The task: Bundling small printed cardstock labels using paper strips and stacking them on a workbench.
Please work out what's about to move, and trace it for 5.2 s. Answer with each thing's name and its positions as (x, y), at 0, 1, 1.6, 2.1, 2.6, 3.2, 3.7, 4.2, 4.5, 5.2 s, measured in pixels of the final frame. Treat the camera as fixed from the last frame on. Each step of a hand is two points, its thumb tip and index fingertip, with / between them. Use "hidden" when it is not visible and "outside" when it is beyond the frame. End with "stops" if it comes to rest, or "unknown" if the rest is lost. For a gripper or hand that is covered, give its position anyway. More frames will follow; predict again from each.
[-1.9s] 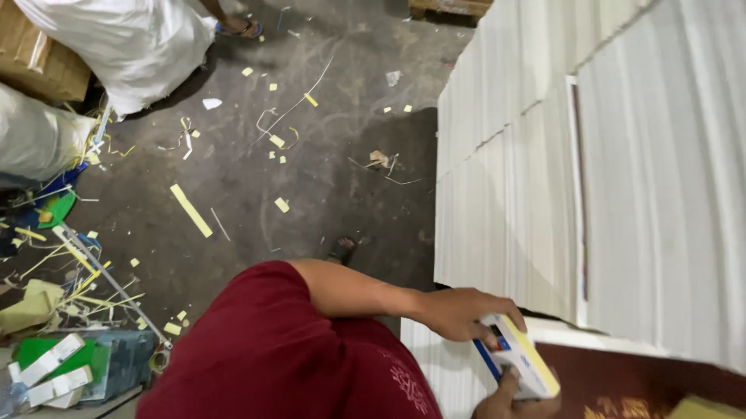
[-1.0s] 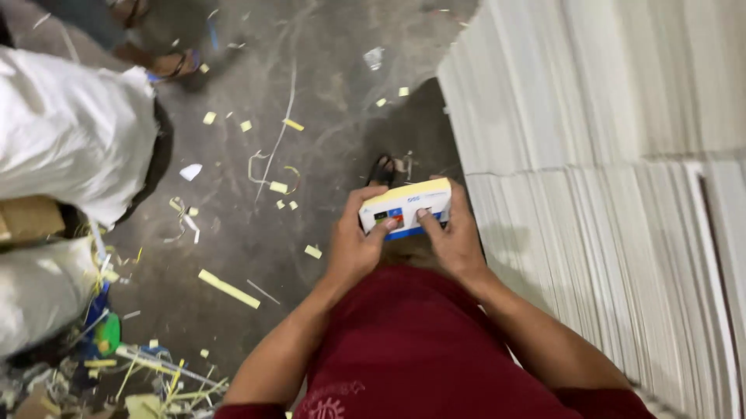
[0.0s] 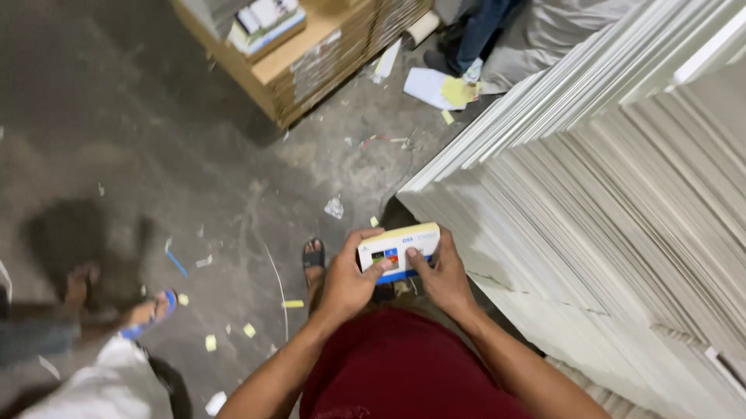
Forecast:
stack of printed OSS labels: (399, 253) (499, 309) outside outside outside outside outside outside outside outside
left hand: (390, 261)/(380, 232) (493, 290)/(490, 290) outside outside outside outside outside outside outside outside
right hand: (411, 251)/(427, 228) (520, 323)/(516, 311) outside outside outside outside outside outside outside outside

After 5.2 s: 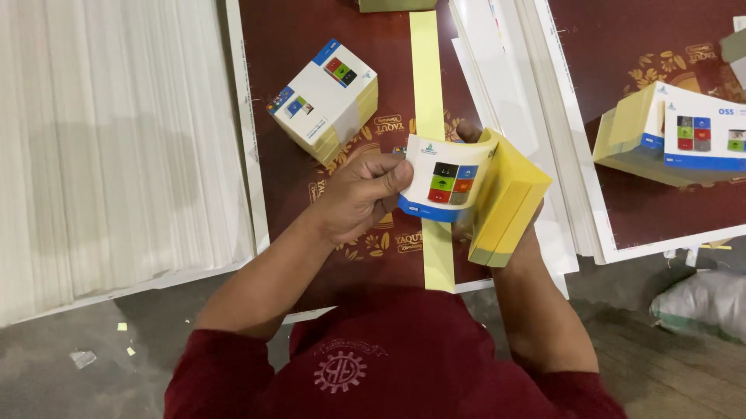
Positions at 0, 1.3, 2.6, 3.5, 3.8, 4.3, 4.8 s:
stack of printed OSS labels: (472, 190) (428, 168) (416, 215) (404, 223) stops
left hand: (405, 163)/(428, 181) (380, 145)/(399, 138) (373, 210)/(401, 196) (368, 205)/(400, 190) (369, 207)/(398, 191) (372, 202)/(400, 196) (371, 194)/(402, 194)
right hand: (509, 159)/(470, 129) (490, 176)/(474, 153) (463, 204)/(442, 188) (463, 208)/(440, 211) (467, 207)/(443, 215) (468, 204)/(445, 215) (467, 201)/(445, 215)

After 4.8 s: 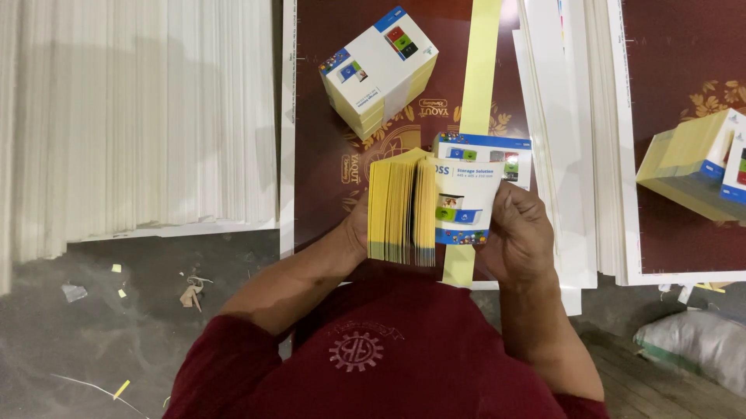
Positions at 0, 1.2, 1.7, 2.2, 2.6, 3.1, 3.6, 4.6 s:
stack of printed OSS labels: (429, 206) (457, 261) (445, 240) (418, 222) (440, 222) (490, 141) (486, 136) (500, 137)
left hand: (398, 173)/(432, 178) (414, 273)/(436, 232) (412, 254)/(438, 207) (380, 230)/(384, 206) (396, 222)/(392, 190) (451, 130)/(438, 104) (450, 125)/(435, 107) (444, 171)/(482, 73)
right hand: (509, 195)/(482, 207) (474, 277)/(483, 253) (434, 258)/(447, 212) (440, 249)/(442, 221) (463, 237)/(482, 203) (526, 138)/(535, 118) (519, 133)/(530, 112) (510, 193)/(522, 82)

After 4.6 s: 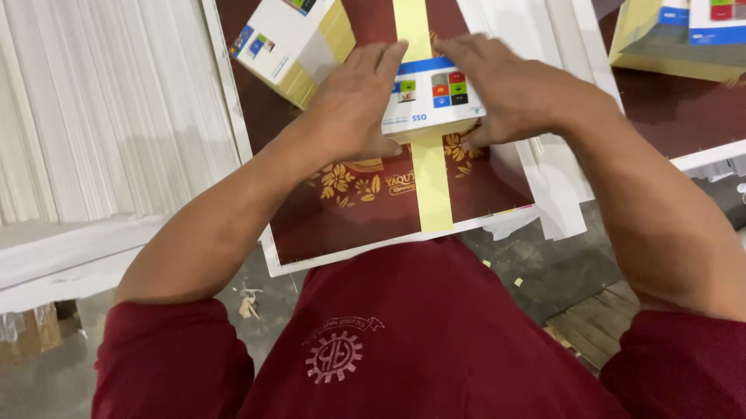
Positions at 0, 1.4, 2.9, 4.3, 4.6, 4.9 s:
stack of printed OSS labels: (429, 95) (434, 76) (416, 85) stops
left hand: (397, 146)/(397, 38) (377, 32)/(386, 51) (350, 125)/(348, 96) outside outside outside
right hand: (469, 149)/(444, 33) (472, 23)/(444, 56) (471, 153)/(479, 100) (500, 104)/(499, 68) (507, 97)/(506, 64) (509, 104)/(507, 71)

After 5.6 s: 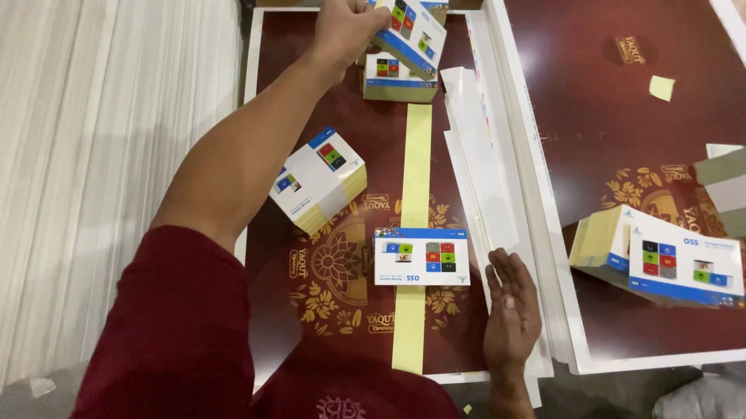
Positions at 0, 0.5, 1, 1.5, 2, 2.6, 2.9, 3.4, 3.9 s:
stack of printed OSS labels: (408, 33) (488, 236) (498, 227) (424, 268) (429, 272) (445, 280) (454, 284) (460, 283) (457, 290)
left hand: (387, 17)/(382, 28) (485, 188)/(485, 164) (412, 153)/(474, 156) (379, 262)/(397, 244) (393, 258)/(414, 242) (403, 258)/(429, 247) (407, 258)/(433, 250) (409, 257)/(436, 249) (402, 257)/(428, 252)
right hand: (505, 295)/(512, 257) (517, 218)/(564, 123) (562, 226)/(556, 193) (482, 253)/(469, 220) (491, 266)/(456, 219) (508, 258)/(475, 224) (511, 264)/(479, 235) (526, 257)/(489, 227) (518, 258)/(474, 228)

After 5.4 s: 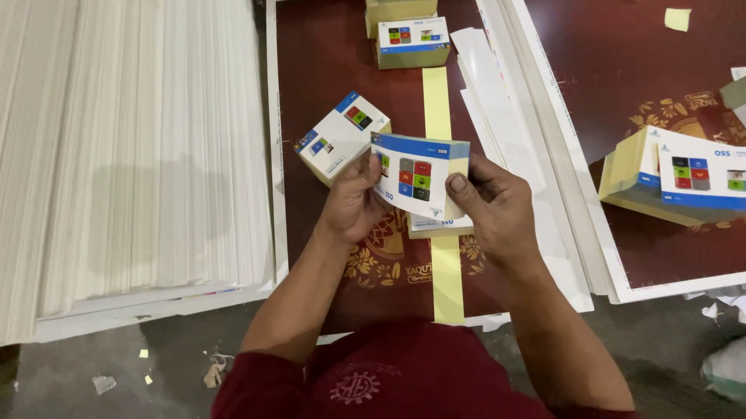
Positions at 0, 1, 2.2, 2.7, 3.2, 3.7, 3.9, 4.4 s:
stack of printed OSS labels: (420, 177) (413, 193) (429, 163) (446, 183) (444, 189) (444, 191) (446, 193) (449, 195)
left hand: (372, 154)/(392, 146) (372, 180)/(399, 149) (397, 149)/(399, 147) (421, 174)/(414, 167) (423, 188)/(406, 168) (423, 185)/(397, 158) (424, 247)/(416, 147) (410, 237)/(421, 150)
right hand: (451, 179)/(438, 165) (459, 182)/(442, 172) (460, 203)/(462, 151) (481, 216)/(482, 168) (481, 224)/(476, 176) (480, 227)/(474, 175) (480, 231)/(471, 175) (476, 229)/(466, 170)

